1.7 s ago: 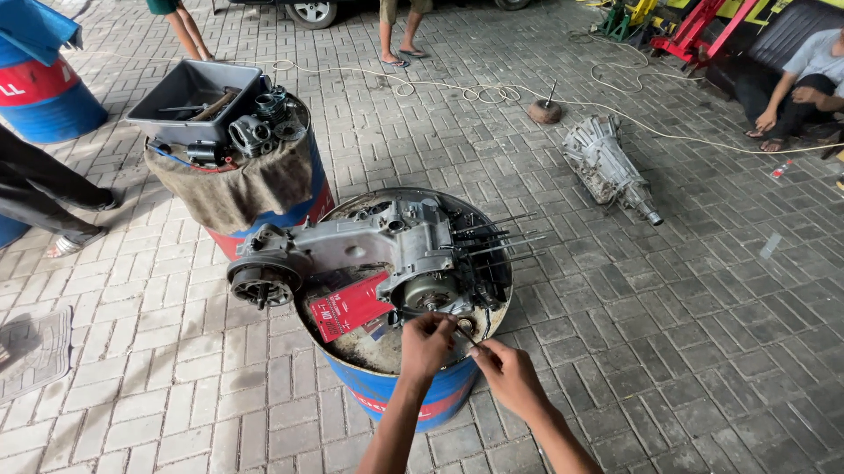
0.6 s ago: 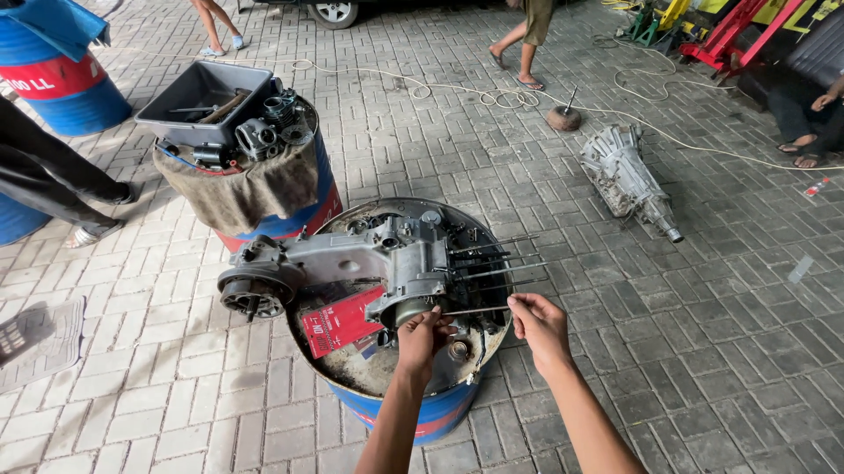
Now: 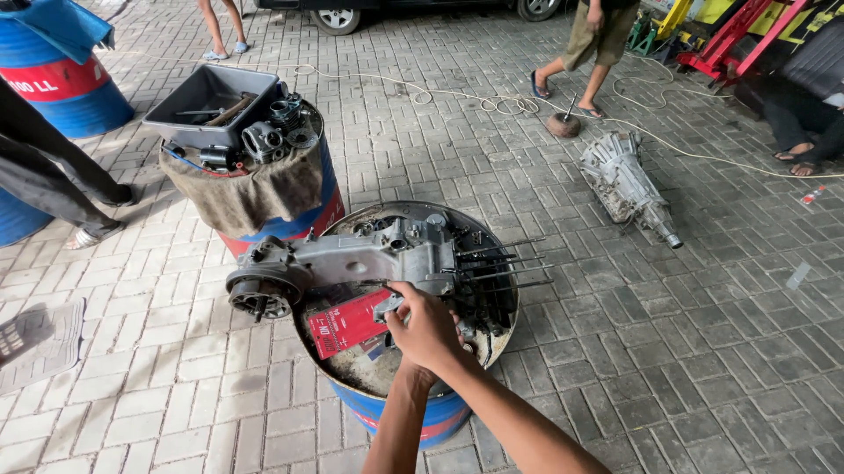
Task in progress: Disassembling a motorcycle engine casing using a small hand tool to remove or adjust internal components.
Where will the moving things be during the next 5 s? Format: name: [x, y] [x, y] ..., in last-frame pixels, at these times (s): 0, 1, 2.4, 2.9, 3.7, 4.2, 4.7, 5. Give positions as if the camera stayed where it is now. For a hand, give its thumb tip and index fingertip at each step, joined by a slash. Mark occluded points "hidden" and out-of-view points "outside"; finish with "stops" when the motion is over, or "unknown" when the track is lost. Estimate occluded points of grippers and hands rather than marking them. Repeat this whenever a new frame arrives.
L-shaped metal hex key: hidden [397, 317] [442, 467] outside [401, 347] [395, 298] [397, 295] [412, 294]
left hand: [428, 304]/[439, 301] [431, 326]/[433, 316] outside outside [385, 358]/[388, 351] [375, 285]/[378, 285] [391, 284]/[395, 278] [418, 268]/[420, 268]
right hand: [390, 314]/[390, 286] [417, 342]/[417, 327] [492, 443]/[488, 467] [499, 447]/[488, 471] [439, 336]/[427, 345] [427, 308]/[417, 313] [425, 306]/[417, 312] [429, 307]/[425, 312]

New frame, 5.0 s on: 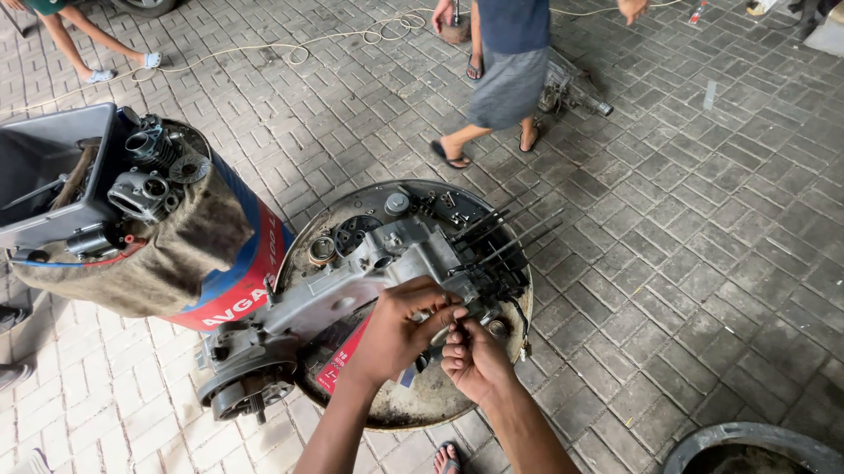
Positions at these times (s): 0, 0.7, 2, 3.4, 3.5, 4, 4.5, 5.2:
left hand: [464, 316]/[463, 310] [435, 319]/[432, 328] [422, 340]/[408, 369] [412, 341]/[415, 345] [413, 340]/[416, 348] [411, 342]/[419, 350] [415, 337]/[422, 345] [415, 333]/[421, 344]
right hand: [458, 316]/[459, 326] [454, 324]/[453, 337] [454, 317]/[449, 340] [469, 338]/[431, 320] [466, 338]/[429, 313] [468, 329]/[421, 302] [469, 327]/[423, 301] [464, 322]/[421, 291]

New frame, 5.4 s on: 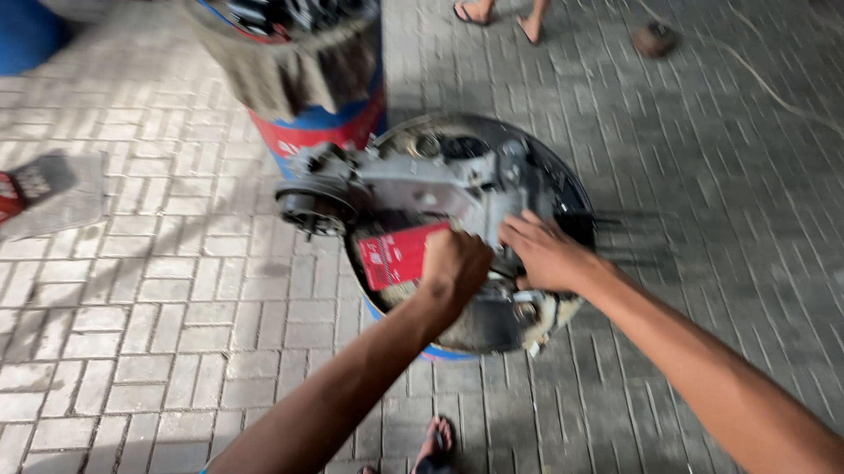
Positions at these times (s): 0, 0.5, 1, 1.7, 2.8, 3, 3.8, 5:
L-shaped metal hex key: [501, 275] hidden hidden hidden [515, 265] [512, 261] [475, 254] [532, 250]
left hand: [470, 263]/[472, 276] [473, 266]/[471, 278] [473, 262]/[474, 274] [468, 269]/[469, 282] [493, 259]/[494, 262] [495, 256]/[493, 261] [478, 251]/[498, 250] [593, 240]/[581, 266]
right hand: [518, 287]/[503, 236] [520, 286]/[505, 247] [515, 287]/[500, 234] [515, 290]/[501, 250] [520, 284]/[516, 235] [523, 278]/[540, 219] [503, 259]/[488, 259] [514, 254]/[481, 257]

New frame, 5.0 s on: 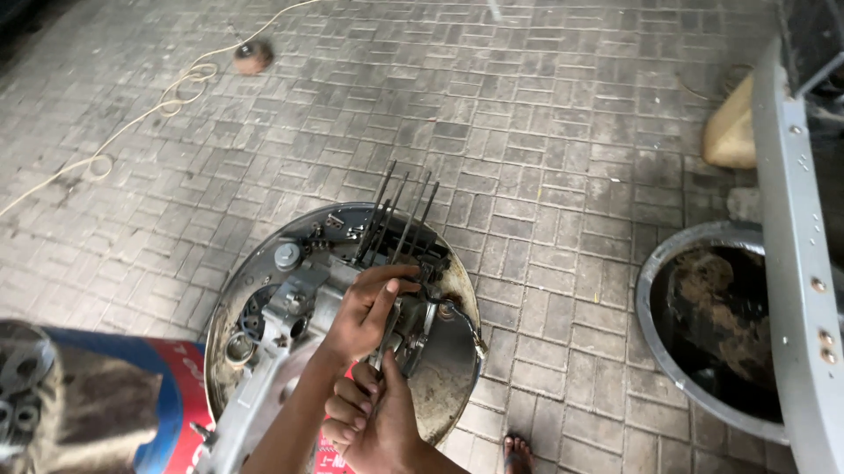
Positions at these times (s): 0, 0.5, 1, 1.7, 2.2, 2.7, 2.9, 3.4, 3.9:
L-shaped metal hex key: [386, 337] [362, 405] [379, 381] [401, 352] stops
grey motorcycle engine casing: [287, 365] [287, 365] [287, 365] [306, 374] [302, 368] [312, 369] [304, 365] [313, 368] [306, 366]
left hand: [395, 281]/[419, 290] [301, 346]/[355, 313] [313, 441]/[369, 418] [378, 380]/[378, 391] [370, 380]/[375, 395] [376, 387]/[384, 400] [365, 382]/[377, 389] [376, 393]/[382, 400] [365, 391]/[380, 399]
right hand: [385, 348]/[375, 395] [374, 350]/[413, 386] [403, 335]/[441, 324] [372, 324]/[386, 314] [371, 318]/[387, 311] [380, 320]/[390, 311] [372, 319]/[385, 308] [380, 325]/[393, 315] [371, 316]/[388, 306]

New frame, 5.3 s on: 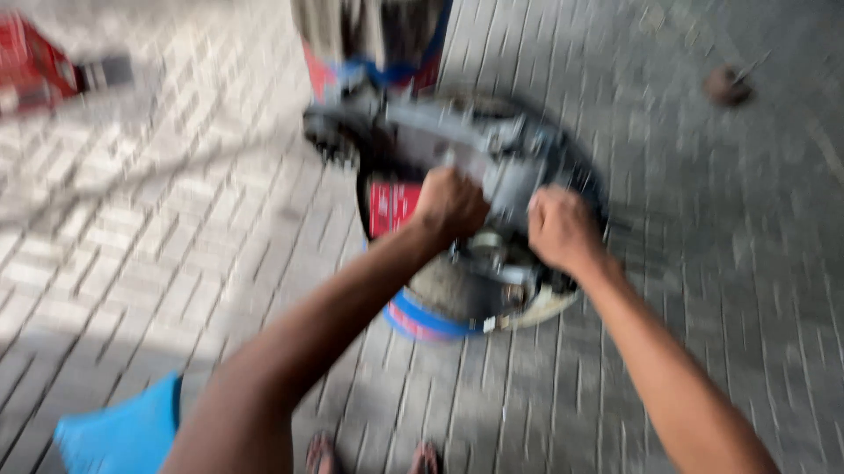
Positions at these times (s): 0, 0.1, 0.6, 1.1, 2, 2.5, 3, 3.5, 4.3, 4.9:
L-shaped metal hex key: [493, 243] [493, 243] [498, 242] [502, 240] [470, 345] [511, 254] [500, 245] [492, 240] [510, 240] [506, 240]
left hand: [468, 206]/[461, 223] [466, 219]/[458, 233] [469, 209]/[463, 227] [484, 229]/[472, 220] [438, 344]/[441, 358] [489, 236]/[482, 237] [475, 235]/[471, 239] [470, 235]/[466, 238] [490, 224]/[484, 227] [484, 223]/[477, 227]

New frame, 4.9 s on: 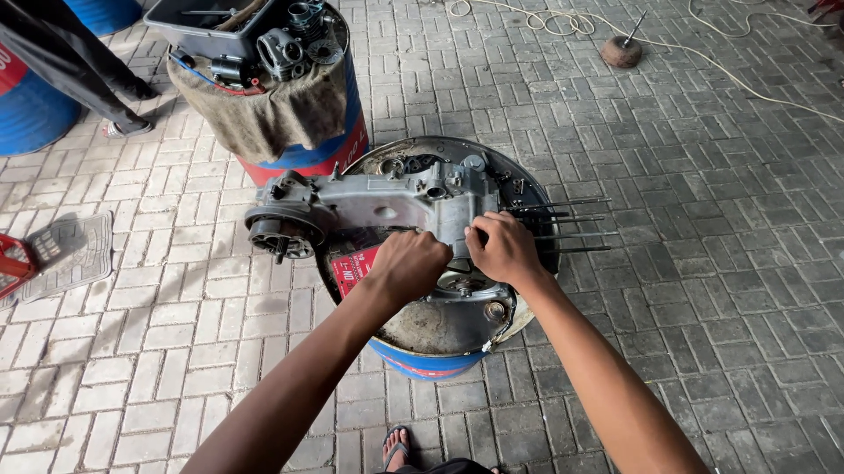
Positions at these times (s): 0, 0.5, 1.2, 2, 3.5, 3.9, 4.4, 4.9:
L-shaped metal hex key: [458, 271] [455, 272] [453, 272] [444, 282] [447, 270] [446, 267] [453, 269] [458, 268]
left hand: [433, 263]/[428, 269] [430, 266]/[426, 270] [430, 270]/[428, 276] [425, 287]/[420, 288] [413, 264]/[415, 273] [412, 262]/[413, 272] [421, 256]/[419, 264] [424, 244]/[427, 253]
right hand: [471, 230]/[482, 245] [471, 229]/[481, 245] [466, 231]/[478, 237] [466, 269]/[453, 280] [462, 268]/[452, 275] [462, 266]/[452, 280] [467, 269]/[475, 231] [463, 273]/[480, 228]

